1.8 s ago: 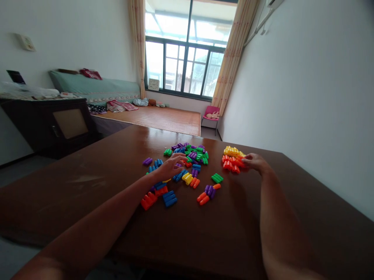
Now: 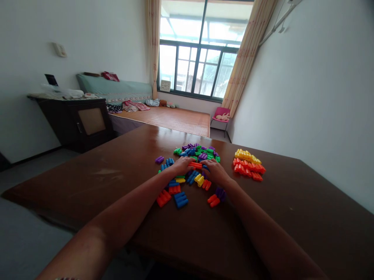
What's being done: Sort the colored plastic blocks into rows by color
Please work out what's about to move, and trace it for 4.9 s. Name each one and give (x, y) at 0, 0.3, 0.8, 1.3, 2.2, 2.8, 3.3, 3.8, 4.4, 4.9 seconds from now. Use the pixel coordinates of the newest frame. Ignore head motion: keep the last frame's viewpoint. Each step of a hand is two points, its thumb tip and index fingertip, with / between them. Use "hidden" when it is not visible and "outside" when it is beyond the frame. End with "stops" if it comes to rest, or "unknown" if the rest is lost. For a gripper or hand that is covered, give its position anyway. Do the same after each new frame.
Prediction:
orange plastic block: (196, 166) (196, 164) (199, 165) (258, 167) hidden hidden hidden hidden hidden hidden
orange plastic block: hidden hidden hidden hidden (180, 167) (187, 163) (193, 160) (234, 149) (256, 165) (255, 165)
left hand: (193, 168)/(196, 162) (191, 165)/(197, 162) (196, 166)/(197, 156) (195, 164)/(196, 159) (176, 168)/(184, 166) (177, 173)/(188, 171) (191, 164)/(192, 159) (195, 166)/(197, 160) (194, 165)/(196, 163) (189, 161)/(191, 160)
right hand: (203, 169)/(199, 164) (201, 167)/(198, 162) (200, 163)/(198, 161) (256, 166)/(258, 166) unknown

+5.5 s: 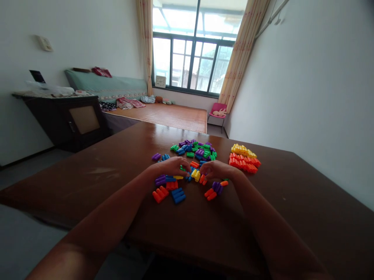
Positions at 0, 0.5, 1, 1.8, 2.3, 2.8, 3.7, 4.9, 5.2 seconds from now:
orange plastic block: (203, 179) (209, 171) (254, 169) (257, 170) (257, 170) hidden hidden hidden hidden
orange plastic block: (195, 164) (195, 164) (195, 164) (193, 163) (255, 159) (259, 167) (257, 169) hidden hidden
green plastic block: hidden hidden hidden hidden hidden (189, 156) (189, 156) (227, 150) (204, 165)
left hand: (188, 177)/(190, 175) (185, 170)/(187, 169) (184, 169)/(186, 169) (182, 165)/(185, 165) (182, 165)/(184, 166) (180, 158)/(184, 160) unknown
right hand: (206, 180)/(203, 176) (210, 170)/(211, 166) (258, 167)/(261, 172) (194, 166)/(192, 164) (253, 156)/(255, 158) (261, 162)/(260, 167) (195, 164)/(192, 155) (225, 153)/(226, 149) (206, 169)/(205, 161)

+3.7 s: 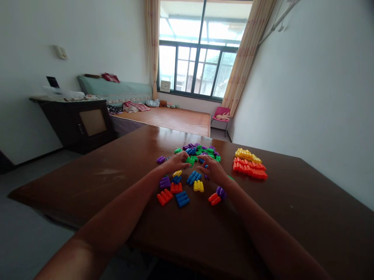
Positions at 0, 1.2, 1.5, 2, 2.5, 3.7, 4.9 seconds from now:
green plastic block: (192, 160) (232, 154) (208, 169) stops
purple plastic block: (207, 176) (207, 176) (207, 176) (207, 176) (207, 176) (243, 183) (239, 181)
right hand: (200, 167)/(197, 159) (229, 157)/(230, 153) (210, 173)/(210, 165) (224, 168)/(222, 167) (224, 165)/(221, 164) (243, 187)/(239, 179) (182, 185)/(180, 179)

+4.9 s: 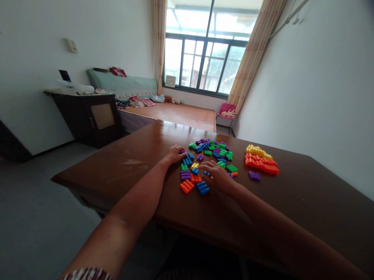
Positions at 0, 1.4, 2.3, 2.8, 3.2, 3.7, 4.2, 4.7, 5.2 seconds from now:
purple plastic block: (185, 176) (260, 174) (263, 175) (263, 175) (263, 175) hidden hidden hidden hidden
purple plastic block: (243, 180) (243, 180) (229, 175) (249, 164) (269, 169) (254, 170) stops
right hand: (203, 175)/(200, 170) (262, 175)/(264, 179) (230, 177)/(225, 172) (250, 168)/(249, 165) (268, 170)/(270, 172) (253, 170)/(258, 173) (253, 173)/(254, 167) (250, 176)/(250, 167) (253, 177)/(252, 167)

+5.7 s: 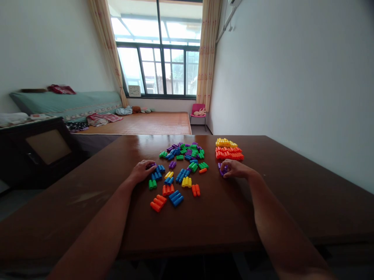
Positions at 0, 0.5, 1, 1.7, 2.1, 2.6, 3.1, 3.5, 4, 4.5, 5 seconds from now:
purple plastic block: hidden (188, 158) (188, 158) (188, 158) (219, 154) (221, 163) hidden hidden hidden hidden hidden
purple plastic block: (172, 165) (172, 165) (172, 165) (172, 165) (172, 165) (172, 165) (172, 165) (170, 166) (213, 151) (229, 163) hidden
right hand: (225, 177)/(222, 172) (234, 169)/(234, 164) (207, 165)/(201, 161) (189, 158)/(186, 154) (219, 151)/(218, 151) (220, 158)/(223, 162) (212, 156)/(212, 156) (175, 168)/(168, 167) (211, 153)/(213, 151) (226, 161)/(229, 163) (198, 154)/(196, 151)

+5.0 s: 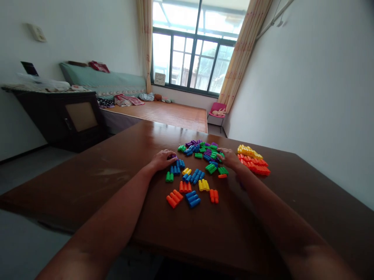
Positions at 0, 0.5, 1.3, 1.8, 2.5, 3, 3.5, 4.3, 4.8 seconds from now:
purple plastic block: hidden (207, 146) (206, 145) (256, 160) (260, 179) hidden hidden (258, 178) hidden
purple plastic block: hidden hidden hidden hidden (220, 151) (220, 151) (218, 151) (256, 166) (251, 174)
right hand: (218, 156)/(217, 153) (216, 143)/(214, 144) (209, 146)/(209, 144) (257, 159)/(257, 158) (257, 173)/(260, 175) (241, 171)/(239, 171) (216, 151)/(215, 150) (260, 164)/(257, 162) (255, 178)/(252, 175)

